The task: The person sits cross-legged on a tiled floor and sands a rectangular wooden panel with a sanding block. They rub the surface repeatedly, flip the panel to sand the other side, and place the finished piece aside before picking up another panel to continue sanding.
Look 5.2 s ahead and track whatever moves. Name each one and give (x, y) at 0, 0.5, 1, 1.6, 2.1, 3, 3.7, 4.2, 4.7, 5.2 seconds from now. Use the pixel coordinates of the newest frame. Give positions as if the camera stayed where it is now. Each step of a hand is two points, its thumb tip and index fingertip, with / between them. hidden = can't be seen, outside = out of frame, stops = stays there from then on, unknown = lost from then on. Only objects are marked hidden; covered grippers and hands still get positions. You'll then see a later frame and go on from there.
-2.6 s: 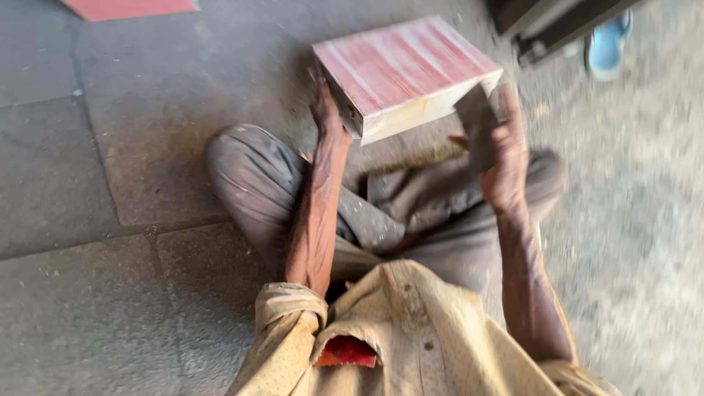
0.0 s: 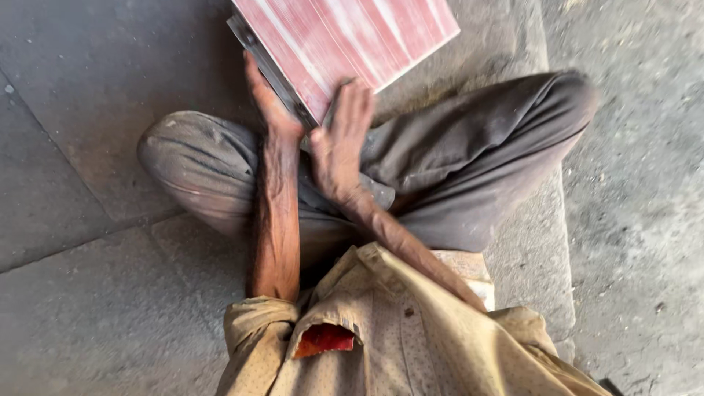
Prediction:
pink and white streaked panel: (339, 38) (344, 39) (368, 51) (361, 59) (350, 60) (357, 17) (349, 9) outside (365, 8) (370, 3)
dark folded sandpaper piece: (333, 110) (329, 121) (312, 130) hidden hidden (322, 97) hidden hidden hidden hidden
left hand: (246, 59)/(272, 40) (250, 62)/(278, 39) (258, 62)/(282, 47) (257, 70)/(280, 58) (262, 68)/(282, 51) (262, 45)/(297, 24) (264, 35)/(285, 8) (265, 28)/(284, 1) (270, 37)/(288, 15) (271, 30)/(296, 9)
right hand: (348, 106)/(353, 80) (351, 105)/(374, 72) (321, 164)/(330, 117) (345, 118)/(367, 81) (412, 41)/(448, 19) (337, 143)/(320, 98) (277, 143)/(267, 77) (250, 94)/(236, 20) (246, 56)/outside (220, 39)/outside

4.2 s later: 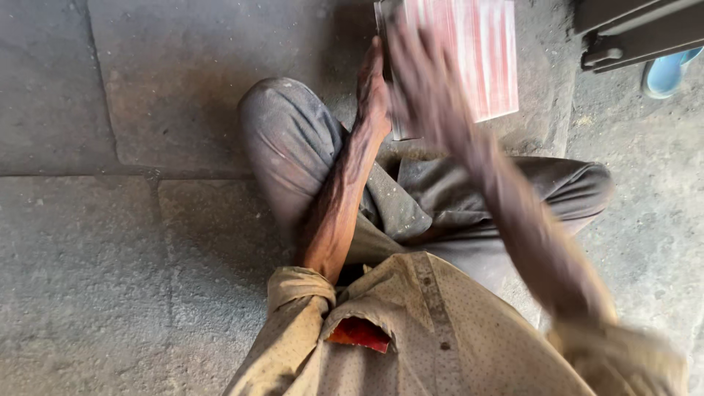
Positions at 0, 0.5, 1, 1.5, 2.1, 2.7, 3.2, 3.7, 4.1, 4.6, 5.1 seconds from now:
pink and white streaked panel: (460, 57) (465, 66) (470, 64) (470, 55) (465, 67) (458, 58) (486, 60) (612, 119) (631, 151) (632, 149) (624, 151)
dark folded sandpaper piece: hidden hidden hidden hidden hidden hidden hidden (634, 208) (635, 230) (649, 227) (634, 223)
left hand: (378, 45)/(394, 34) (380, 54)/(397, 45) (386, 49)/(402, 44) (382, 47)/(394, 33) (379, 50)/(399, 42) (381, 47)/(393, 34) (410, 36)/(427, 22) (649, 53)/(643, 47) (683, 96)/(672, 79) (677, 98)/(661, 91) (676, 102)/(650, 95)
right hand: (375, 87)/(391, 27) (371, 58)/(388, 10) (371, 35)/outside (373, 21)/outside (378, 89)/(396, 34) (382, 131)/(403, 69) (408, 109)/(435, 43) (566, 240)/(611, 202) (572, 253)/(598, 218) (585, 253)/(614, 220) (572, 246)/(594, 211)

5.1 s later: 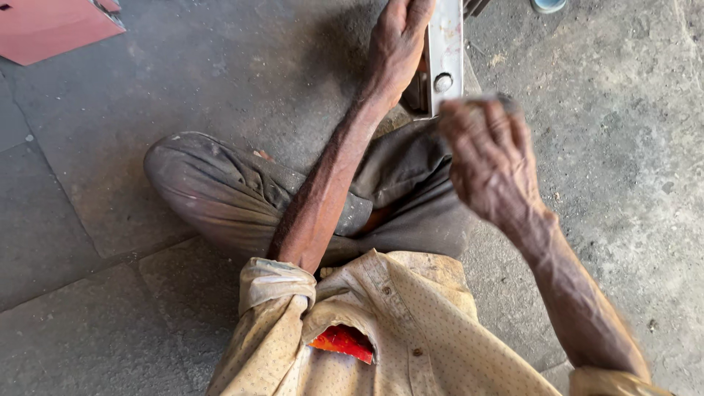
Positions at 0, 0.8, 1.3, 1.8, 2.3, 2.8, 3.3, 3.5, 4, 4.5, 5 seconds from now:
pink and white streaked panel: (442, 57) (438, 52) (443, 60) (450, 53) (436, 40) (432, 55) (428, 60) (424, 61) (420, 53) (429, 53) (439, 61)
dark folded sandpaper piece: (479, 106) (464, 69) (491, 5) (505, 18) (446, 62) (469, 20) outside outside outside (485, 55) (491, 118)
left hand: outside/(430, 6) (433, 1)/outside (447, 4)/outside outside outside/(433, 10) (427, 14)/(427, 28) (432, 24)/(427, 39) (430, 23)/(425, 36) (418, 14)/(415, 27) (418, 19)/(421, 35) (410, 34)/(427, 25)
right hand: (456, 156)/(439, 116) (460, 103)/(434, 57) (461, 101)/(445, 47) (458, 100)/(443, 49) (456, 95)/(428, 57) (485, 25)/outside (526, 26)/outside (524, 9)/outside (473, 28)/outside (491, 47)/(462, 14) (510, 113)/(499, 104)

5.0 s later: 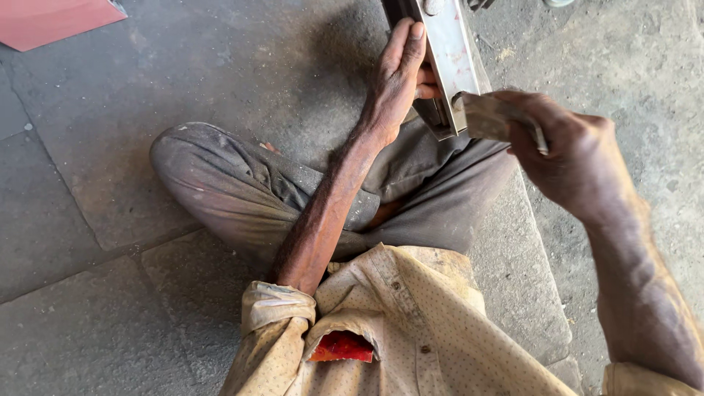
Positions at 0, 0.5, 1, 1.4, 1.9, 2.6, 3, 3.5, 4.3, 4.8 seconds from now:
pink and white streaked panel: (443, 61) (444, 75) (428, 73) (427, 69) (411, 70) (369, 88) (342, 71) (306, 87) stops
dark folded sandpaper piece: (495, 119) (447, 38) (427, 36) (481, 132) (450, 120) (453, 155) (446, 134) (287, 115) hidden hidden
left hand: (414, 33)/(432, 24) (422, 55)/(437, 45) (411, 58)/(425, 48) (396, 61)/(412, 43) (386, 62)/(403, 51) (322, 78)/(339, 64) (274, 78)/(288, 66) (235, 112)/(250, 105) (229, 109)/(249, 111) (230, 113)/(242, 108)
right hand: (515, 114)/(504, 104) (463, 51)/(451, 50) (457, 64)/(450, 57) (499, 129)/(483, 118) (443, 99)/(445, 115) (472, 161)/(457, 152) (455, 145)/(452, 107) (296, 141)/(281, 102) (220, 130)/(213, 89) (249, 140)/(228, 102)

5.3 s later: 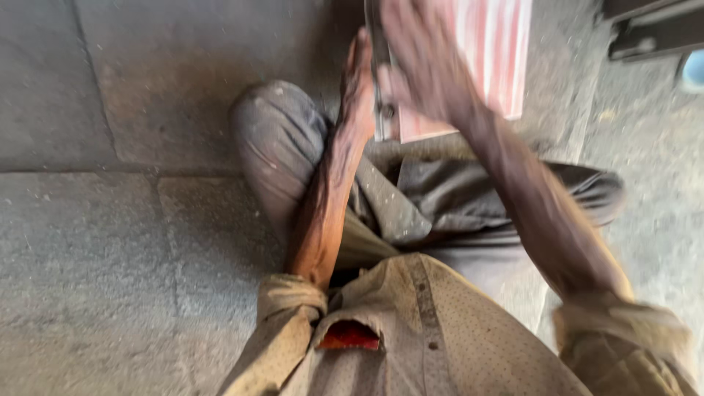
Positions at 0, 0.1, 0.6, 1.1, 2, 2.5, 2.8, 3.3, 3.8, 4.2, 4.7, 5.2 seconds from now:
pink and white streaked panel: (462, 59) (460, 68) (451, 66) (437, 74) (432, 74) (443, 82) (434, 78) (433, 80) (431, 82) (434, 82) (435, 81) (444, 76)
left hand: (366, 42)/(373, 33) (367, 43)/(379, 35) (355, 44)/(369, 39) (346, 45)/(350, 39) (349, 48)/(353, 50) (353, 47)/(355, 47) (350, 48)/(352, 47) (348, 53)/(355, 50) (343, 55)/(345, 47) (345, 48)/(350, 42) (352, 46)/(355, 40) (353, 46)/(353, 46)
right hand: (381, 89)/(381, 32) (376, 48)/outside (411, 110)/(427, 54) (404, 113)/(436, 61) (422, 73)/(443, 34) (449, 59)/(475, 25) (412, 74)/(431, 33) (430, 66)/(451, 25) (475, 79)/(498, 47) (452, 86)/(482, 48) (456, 77)/(490, 51) (434, 77)/(467, 40)

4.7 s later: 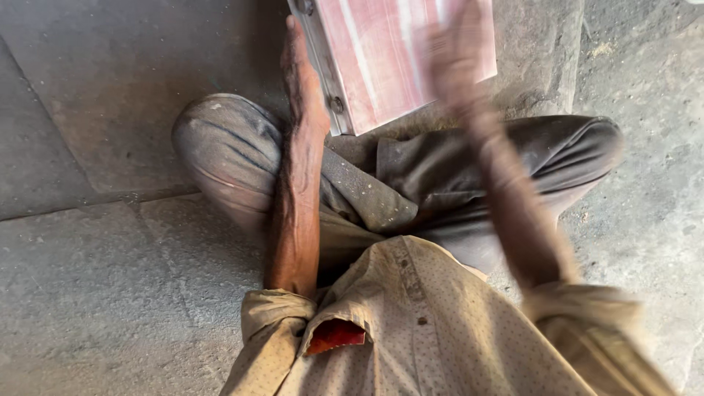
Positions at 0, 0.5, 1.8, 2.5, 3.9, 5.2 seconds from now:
pink and white streaked panel: (396, 46) (404, 37) (407, 36) (394, 38) (387, 37) (383, 47)
left hand: (292, 30)/(299, 19) (292, 30)/(299, 26) (305, 30)/(311, 18) (289, 27)/(287, 22) (278, 24)/(291, 17) (281, 31)/(287, 30)
right hand: (417, 36)/outside (390, 44)/outside (371, 31)/outside outside (419, 34)/outside (427, 3)/outside

